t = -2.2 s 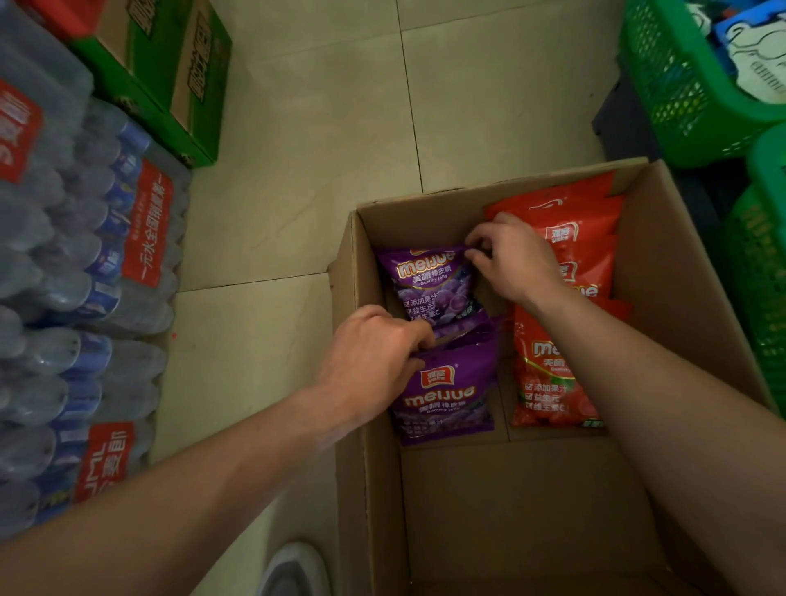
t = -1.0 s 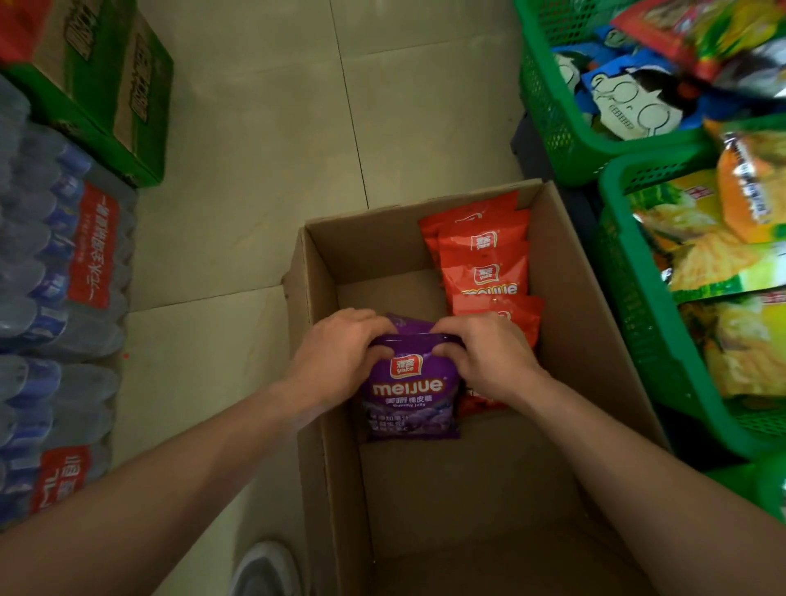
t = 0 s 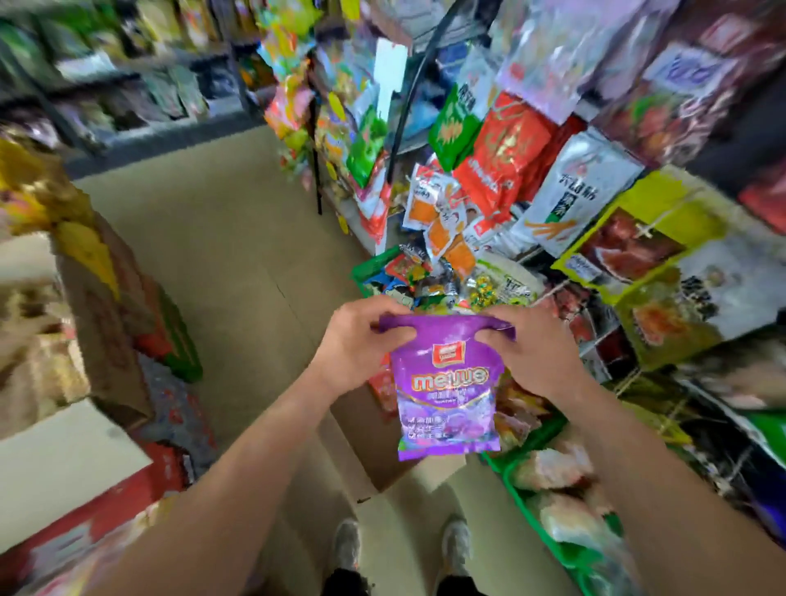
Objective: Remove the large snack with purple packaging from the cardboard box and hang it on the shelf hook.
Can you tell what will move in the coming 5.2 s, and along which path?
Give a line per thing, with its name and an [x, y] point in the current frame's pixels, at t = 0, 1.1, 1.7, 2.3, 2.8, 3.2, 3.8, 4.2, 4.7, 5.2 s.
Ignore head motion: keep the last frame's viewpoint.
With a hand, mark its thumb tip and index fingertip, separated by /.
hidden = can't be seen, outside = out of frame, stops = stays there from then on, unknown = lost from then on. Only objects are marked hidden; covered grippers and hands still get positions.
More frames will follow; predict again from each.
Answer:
purple gummy candy bag: [447, 386] [621, 348] [636, 355] [655, 353] [785, 397] outside outside outside outside outside
purple gummy candy bag: hidden hidden hidden hidden [635, 342] outside outside outside outside outside
left hand: [408, 335]/[410, 325] [554, 258]/[572, 225] [585, 268]/[592, 241] [609, 258]/[622, 244] [656, 273]/[667, 264] outside outside outside outside outside
right hand: [476, 331]/[473, 323] [666, 262]/[647, 259] [671, 258]/[654, 257] [704, 274]/[676, 260] outside outside outside outside outside outside

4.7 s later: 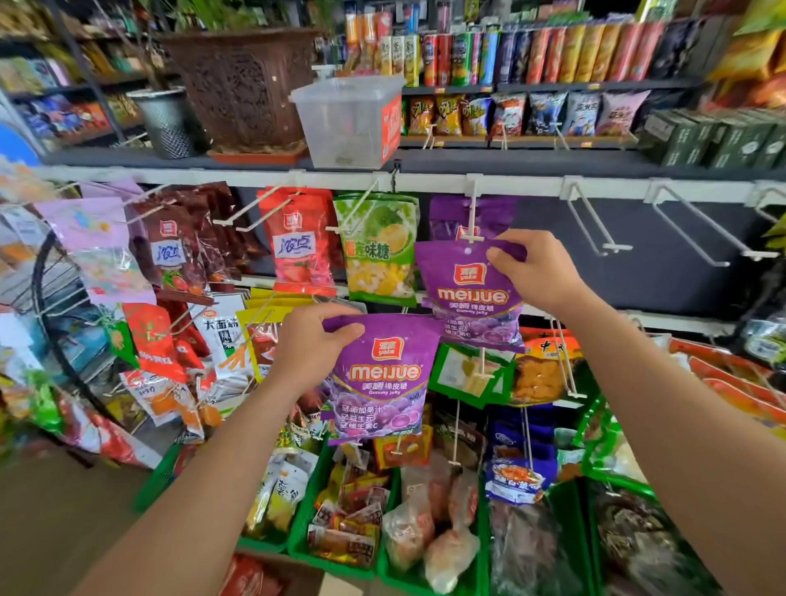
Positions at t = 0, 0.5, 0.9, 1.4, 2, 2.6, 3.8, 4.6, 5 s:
purple gummy candy bag: [473, 296] [569, 331] [599, 310] [596, 307] [564, 244] [591, 210] stops
purple gummy candy bag: [381, 376] [445, 382] [478, 372] [494, 364] [527, 323] [552, 381] [622, 328] [621, 296] [603, 286]
purple gummy candy bag: hidden hidden hidden hidden hidden hidden [529, 351] [513, 351] [531, 351]
left hand: [358, 323]/[363, 315] [415, 322]/[418, 311] [439, 316]/[443, 307] [449, 312]/[453, 304] [476, 288]/[482, 280] [496, 316]/[500, 305] [478, 299]/[484, 290] [453, 303]/[458, 298] [468, 304]/[473, 299]
right hand: [490, 247]/[487, 250] [597, 275]/[594, 284] [626, 257]/[622, 268] [619, 249]/[616, 255] [594, 217]/[605, 209] [544, 340]/[565, 325] [632, 281]/[625, 278] [630, 257]/[623, 254] [618, 246]/[611, 245]

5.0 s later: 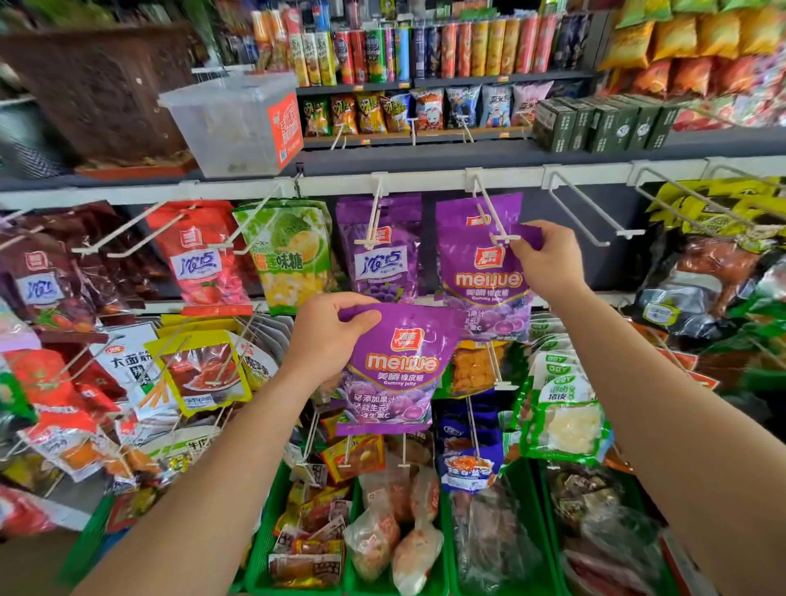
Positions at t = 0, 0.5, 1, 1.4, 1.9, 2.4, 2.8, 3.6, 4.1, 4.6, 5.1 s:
purple gummy candy bag: [488, 281] [483, 250] [483, 250] [483, 250] [483, 250] [483, 250] hidden hidden hidden hidden hidden
purple gummy candy bag: [397, 367] [414, 362] [445, 365] [488, 326] [505, 295] [486, 269] [517, 240] [517, 240] hidden hidden hidden
purple gummy candy bag: hidden hidden hidden [388, 345] [393, 348] [412, 347] [455, 341] [504, 299] [486, 282] [477, 256] [470, 262]
left hand: [375, 310]/[379, 304] [388, 308]/[392, 302] [409, 305]/[405, 299] [377, 297]/[384, 288] [373, 298]/[381, 292] [395, 294]/[404, 286] [432, 287]/[443, 280] [409, 321]/[404, 308] [409, 326]/[405, 311] [385, 327]/[380, 307] [321, 363]/[314, 333]
right hand: [517, 235]/[512, 234] [517, 245]/[538, 224] [468, 320]/[480, 305] [515, 281]/[511, 276] [529, 250]/[525, 244] [520, 246]/[540, 235] [492, 300]/[490, 290] [530, 245]/[530, 248] [481, 332]/[474, 300] [473, 318]/[462, 269] [420, 349]/[421, 297]

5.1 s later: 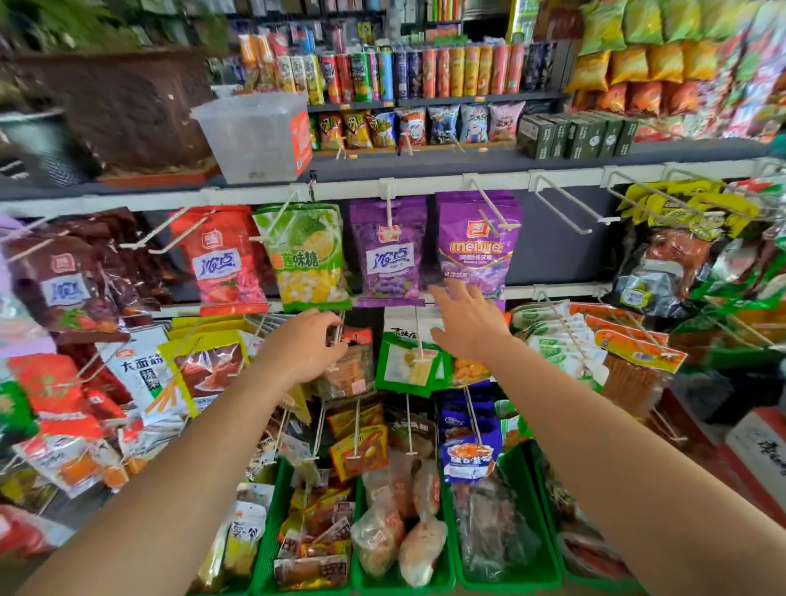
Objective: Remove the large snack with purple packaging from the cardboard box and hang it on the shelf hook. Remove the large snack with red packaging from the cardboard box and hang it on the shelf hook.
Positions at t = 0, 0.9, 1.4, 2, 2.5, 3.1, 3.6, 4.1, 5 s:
left hand: [350, 342]/[340, 318] outside outside outside outside outside outside outside outside
right hand: [435, 329]/[433, 284] [24, 511]/[10, 464] outside outside outside outside outside outside outside

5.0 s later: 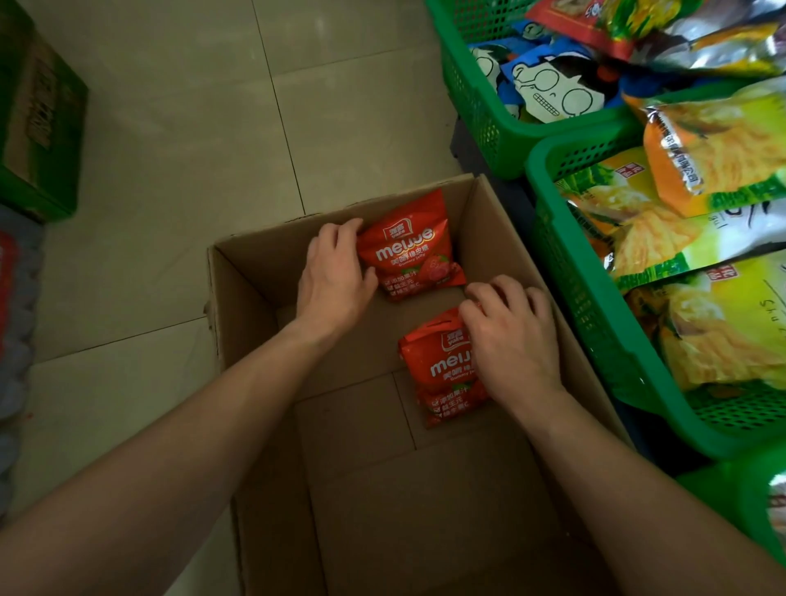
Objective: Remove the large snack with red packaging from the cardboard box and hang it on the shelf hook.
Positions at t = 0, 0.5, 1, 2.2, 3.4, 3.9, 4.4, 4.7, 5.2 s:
red gummy candy bag: [410, 247] [422, 277] [368, 290] hidden hidden hidden hidden hidden hidden
bunch of red gummy candy bags: [445, 366] [441, 373] [434, 412] hidden hidden hidden hidden hidden hidden
left hand: [373, 268]/[356, 220] [384, 265]/[386, 267] [346, 274]/[368, 280] unknown
right hand: [474, 337]/[476, 313] [461, 346]/[462, 322] [448, 387]/[459, 342] unknown

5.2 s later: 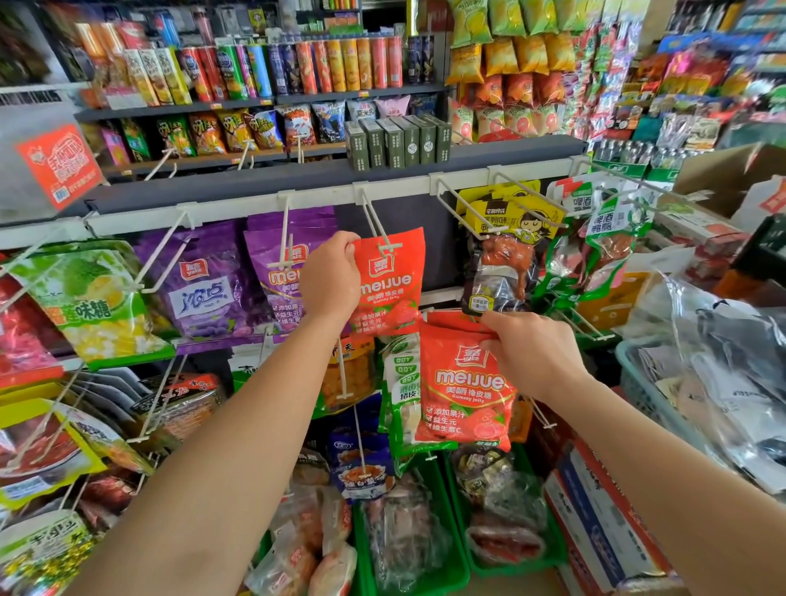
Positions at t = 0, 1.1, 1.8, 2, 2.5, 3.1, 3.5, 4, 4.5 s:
red gummy candy bag: [386, 284] [369, 253] stops
red gummy candy bag: hidden hidden [439, 320] [424, 308] [412, 313] [378, 297] [374, 280] [374, 266] [374, 266]
bunch of red gummy candy bags: [465, 381] [449, 381] [437, 398] [422, 392] [381, 390] [328, 378] [331, 370] [340, 365] [367, 374]
left hand: [349, 239]/[351, 235] [387, 307]/[388, 301] [419, 342]/[415, 339] [407, 332]/[406, 326] [363, 337]/[358, 337] [311, 332]/[306, 331] [311, 323]/[307, 325] [323, 319]/[319, 321] [353, 328]/[342, 325]
right hand: [483, 333]/[486, 329] [466, 335]/[475, 337] [456, 343]/[463, 341] [444, 334]/[450, 340] [443, 302]/[443, 317] [392, 256]/[394, 261] [389, 245]/[383, 239] [413, 252]/[421, 230] [395, 335]/[400, 323]

